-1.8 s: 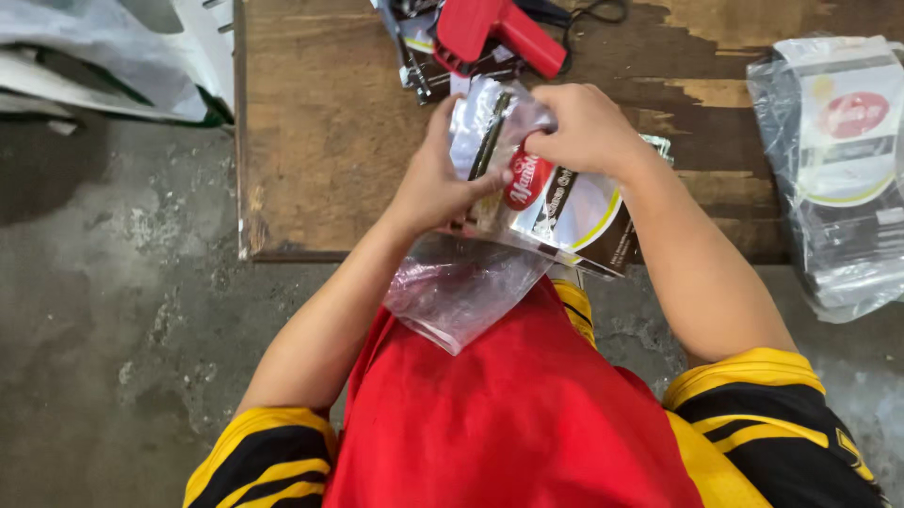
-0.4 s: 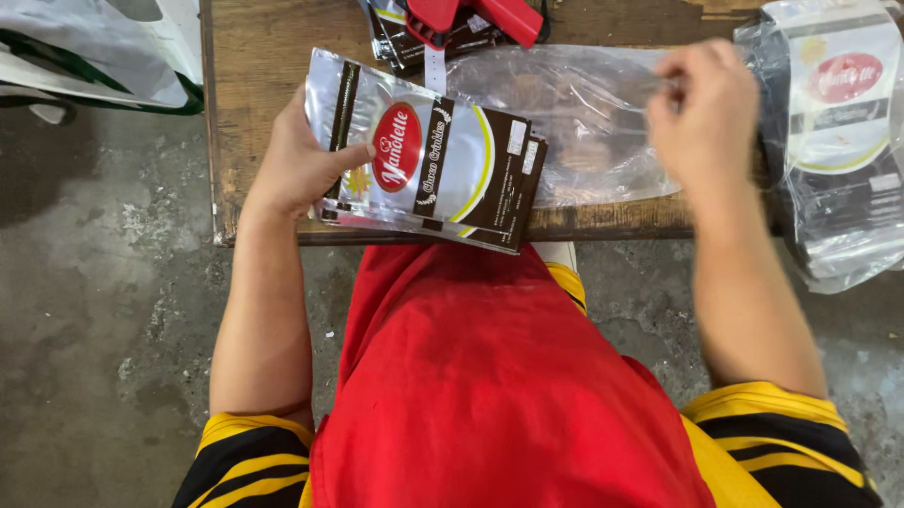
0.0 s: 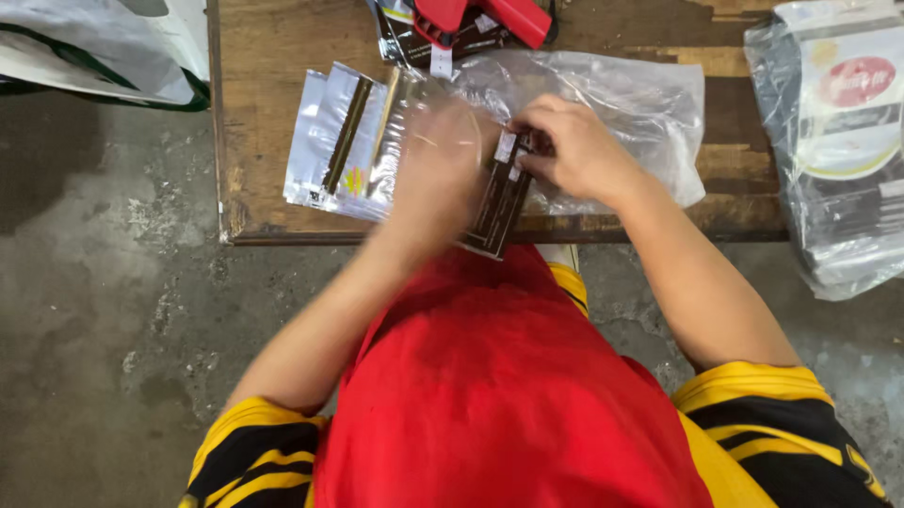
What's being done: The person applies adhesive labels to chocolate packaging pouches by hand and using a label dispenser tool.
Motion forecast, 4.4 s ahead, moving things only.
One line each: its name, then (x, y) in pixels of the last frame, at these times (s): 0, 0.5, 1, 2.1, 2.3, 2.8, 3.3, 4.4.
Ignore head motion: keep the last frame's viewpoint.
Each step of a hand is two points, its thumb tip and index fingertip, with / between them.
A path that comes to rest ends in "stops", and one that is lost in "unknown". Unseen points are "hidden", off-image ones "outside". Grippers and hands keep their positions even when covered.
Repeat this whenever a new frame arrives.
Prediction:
stack of silver and brown chocolate pouches: (403, 152) (400, 162) (386, 155) stops
left hand: (469, 162)/(478, 113) (480, 223)/(476, 180) (485, 200)/(473, 148) (487, 195)/(465, 131) stops
right hand: (520, 160)/(515, 127) (517, 170)/(500, 144) (511, 162)/(494, 148) (511, 158)/(493, 144) (510, 159)/(498, 147) (512, 159)/(501, 155) (511, 159)/(499, 145) (509, 160)/(493, 139)

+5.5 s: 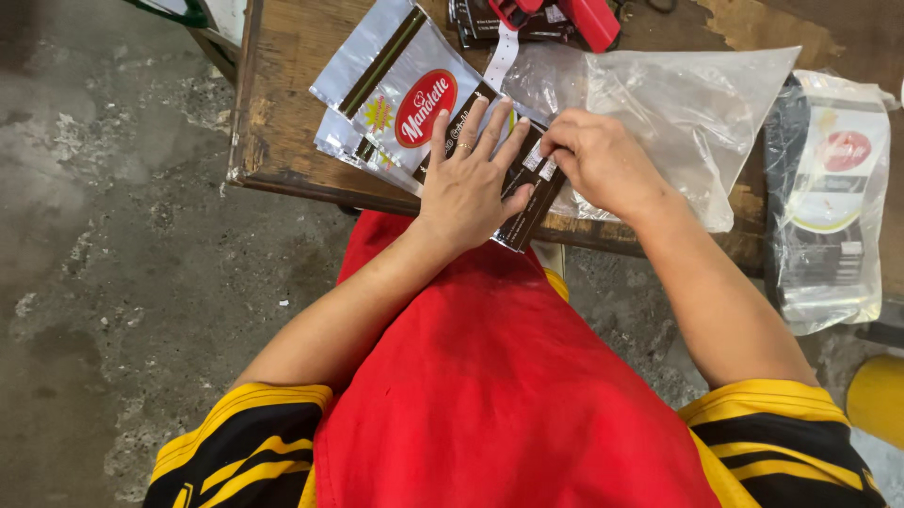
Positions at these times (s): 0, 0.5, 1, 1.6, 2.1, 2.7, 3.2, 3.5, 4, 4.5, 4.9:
right hand: (549, 153)/(544, 143) (549, 151)/(545, 142) (547, 150)/(546, 141) (551, 153)/(544, 135) (553, 144)/(554, 136) (545, 150)/(541, 144) (547, 147)/(538, 129) (552, 151)/(550, 139) (559, 152)/(557, 141) (580, 161)/(578, 151) (621, 150)/(628, 142)

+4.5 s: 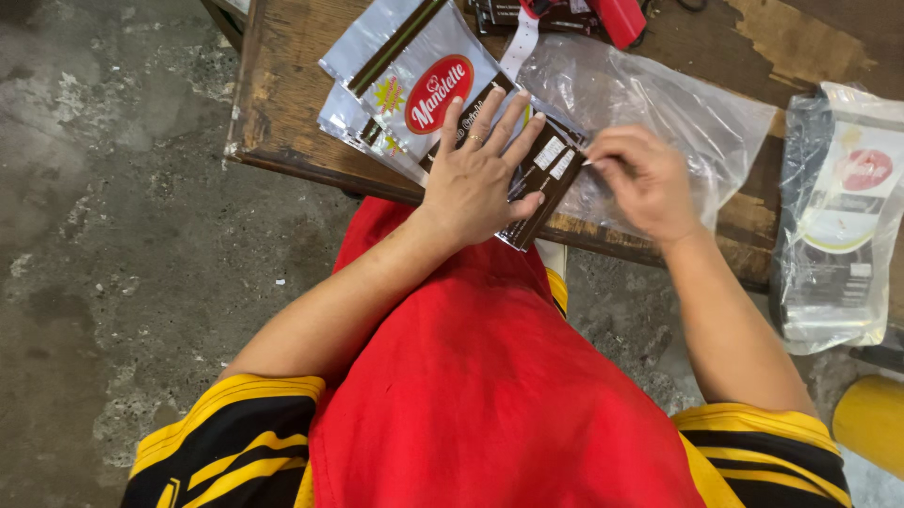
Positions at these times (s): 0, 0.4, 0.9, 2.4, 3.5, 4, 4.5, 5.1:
stack of silver and brown chocolate pouches: (446, 110) (453, 113) (446, 113) (459, 136) (459, 136) (459, 136) (447, 130) (446, 124)
red label gun: (596, 10) (596, 10) (596, 10) outside (662, 36) (658, 62) stops
small white adhesive label: hidden hidden hidden hidden (511, 85) (523, 102) (538, 179) (538, 176)
left hand: (539, 197)/(536, 111) (536, 189)/(535, 114) (535, 191)/(534, 113) (466, 92)/(488, 54) (435, 68)/(517, 70) (466, 96)/(524, 93) (520, 178)/(533, 78) (508, 215)/(502, 145)
right hand: (593, 165)/(591, 154) (633, 156)/(641, 148) (568, 152)/(567, 136) (587, 29)/outside (672, 104)/(698, 76) (527, 100)/(533, 81) (554, 165)/(552, 163) (550, 170)/(552, 167)

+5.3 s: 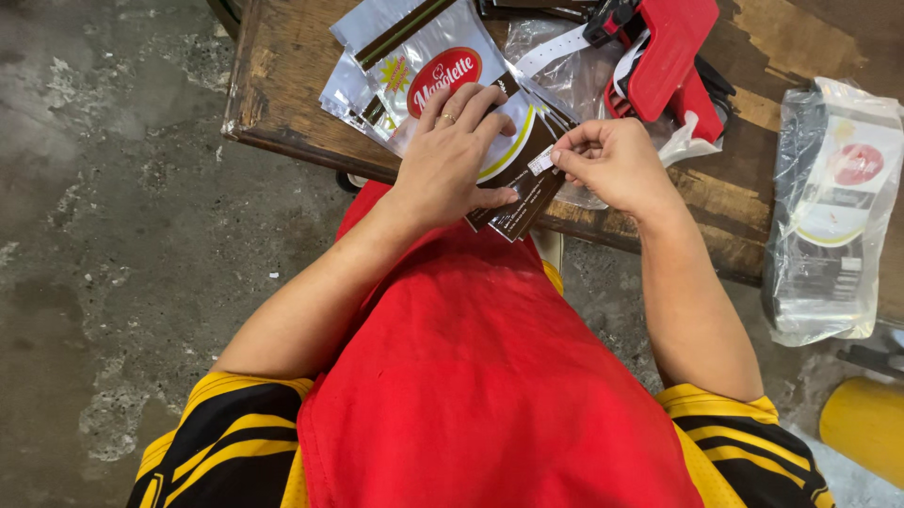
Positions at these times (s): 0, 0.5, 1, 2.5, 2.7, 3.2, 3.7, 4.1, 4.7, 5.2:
stack of silver and brown chocolate pouches: (449, 107) (451, 108) (460, 109) (498, 134) stops
stack of silver and brown chocolate pouches: (530, 7) (530, 7) (530, 7) outside outside outside outside outside outside outside
left hand: (511, 201)/(506, 129) (513, 203)/(508, 130) (504, 227)/(509, 167) outside (509, 23)/outside (511, 36)/outside (509, 37)/outside (522, 39)/outside (566, 39)/outside outside
right hand: (555, 157)/(556, 153) (550, 162)/(555, 157) (571, 142)/(584, 117) (615, 153)/(615, 147) (615, 150)/(616, 147) (617, 153)/(619, 148) (615, 154)/(618, 149) (615, 158)/(618, 151) (624, 155)/(628, 155) (626, 153)/(626, 149)

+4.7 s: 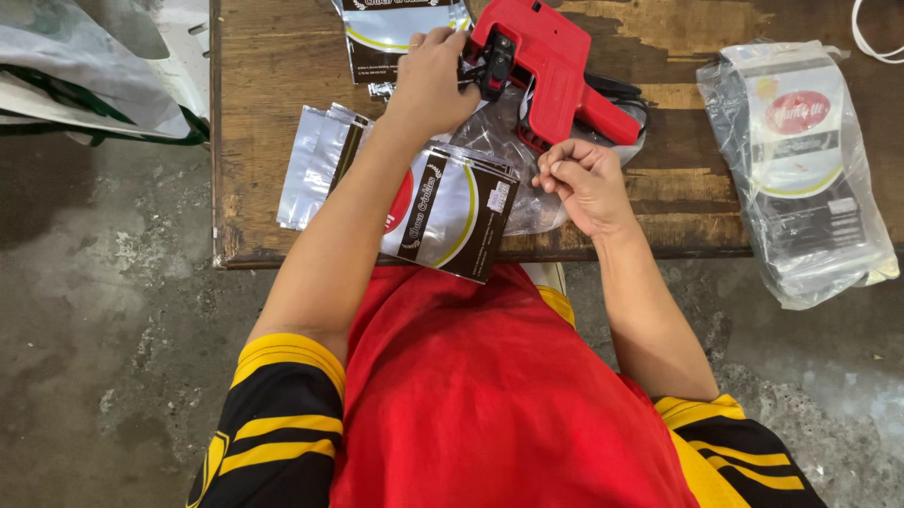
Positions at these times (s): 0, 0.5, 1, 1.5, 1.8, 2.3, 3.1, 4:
stack of silver and brown chocolate pouches: (410, 198) (410, 198) (410, 198) (410, 198) (410, 198) (377, 184) (367, 191) (358, 196)
red label gun: (551, 65) (550, 60) (543, 61) (546, 57) (555, 53) (508, 64) (494, 78) (494, 78)
stack of silver and brown chocolate pouches: (403, 28) (402, 16) (398, 18) (406, 19) (407, 31) (390, 77) stops
left hand: (470, 88)/(463, 41) (513, 27)/(469, 34) (434, 72)/(405, 31) (426, 101)/(387, 36) (421, 103)/(396, 56) (439, 160)/(438, 123) (479, 246)/(452, 165) (479, 246)/(449, 161)
right hand: (551, 166)/(553, 166) (555, 164)/(551, 161) (637, 221)/(635, 240) (588, 118)/(599, 20) (575, 111)/(592, 23) (550, 106)/(548, 57) (484, 193)/(474, 182) (487, 190)/(479, 181)

